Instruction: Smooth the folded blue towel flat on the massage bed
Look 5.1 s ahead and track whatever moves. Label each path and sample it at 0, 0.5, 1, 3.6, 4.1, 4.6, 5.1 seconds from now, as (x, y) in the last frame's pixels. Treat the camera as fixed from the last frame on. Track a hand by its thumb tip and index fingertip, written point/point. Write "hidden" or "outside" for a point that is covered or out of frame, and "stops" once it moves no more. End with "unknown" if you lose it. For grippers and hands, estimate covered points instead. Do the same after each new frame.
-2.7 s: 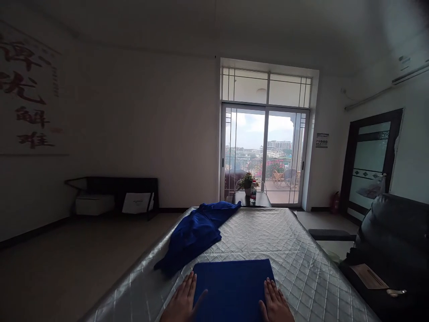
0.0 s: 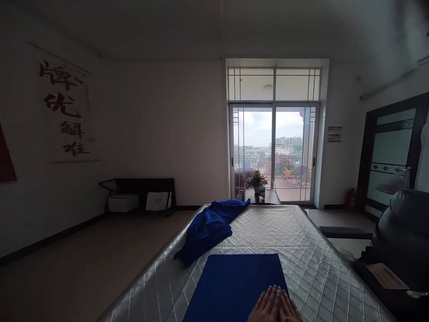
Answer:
left hand: (277, 313)/(285, 297) outside/(229, 295) outside/(210, 296) unknown

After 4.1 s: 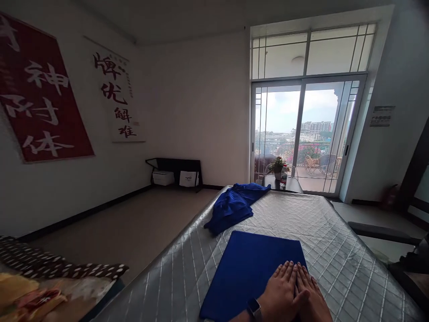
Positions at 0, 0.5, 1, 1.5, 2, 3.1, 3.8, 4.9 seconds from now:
left hand: (306, 295)/(299, 268) (246, 271)/(241, 253) (232, 261)/(228, 247) (233, 262)/(229, 248) (279, 280)/(278, 259) (250, 243)/(241, 233) (248, 244)/(241, 233) (292, 269)/(290, 254)
right hand: (295, 292)/(292, 273) (293, 286)/(295, 268) (293, 277)/(295, 263) (288, 253)/(291, 242) (290, 253)/(293, 242) (290, 253)/(293, 243) (290, 257)/(294, 246) (295, 265)/(295, 251)

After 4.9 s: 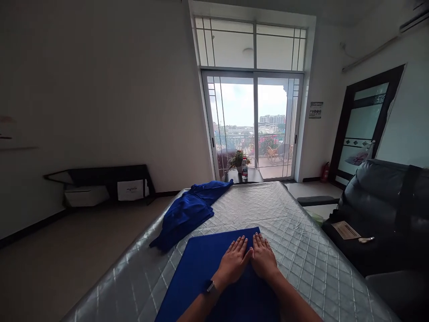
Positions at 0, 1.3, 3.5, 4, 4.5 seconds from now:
left hand: (249, 254)/(249, 240) (193, 265)/(194, 249) (192, 275)/(193, 258) (214, 278)/(211, 256) (247, 290)/(247, 263)
right hand: (252, 249)/(253, 236) (250, 259)/(254, 245) (251, 268)/(254, 251) (251, 276)/(255, 257) (253, 278)/(254, 259)

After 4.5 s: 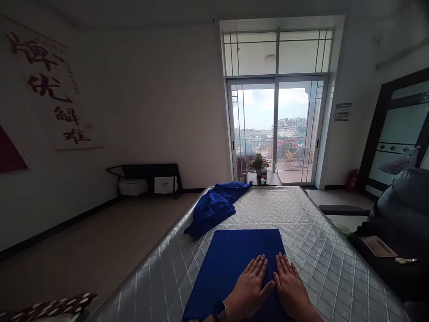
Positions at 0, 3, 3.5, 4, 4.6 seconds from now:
folded blue towel: (245, 267) hidden hidden (268, 260) (275, 191)

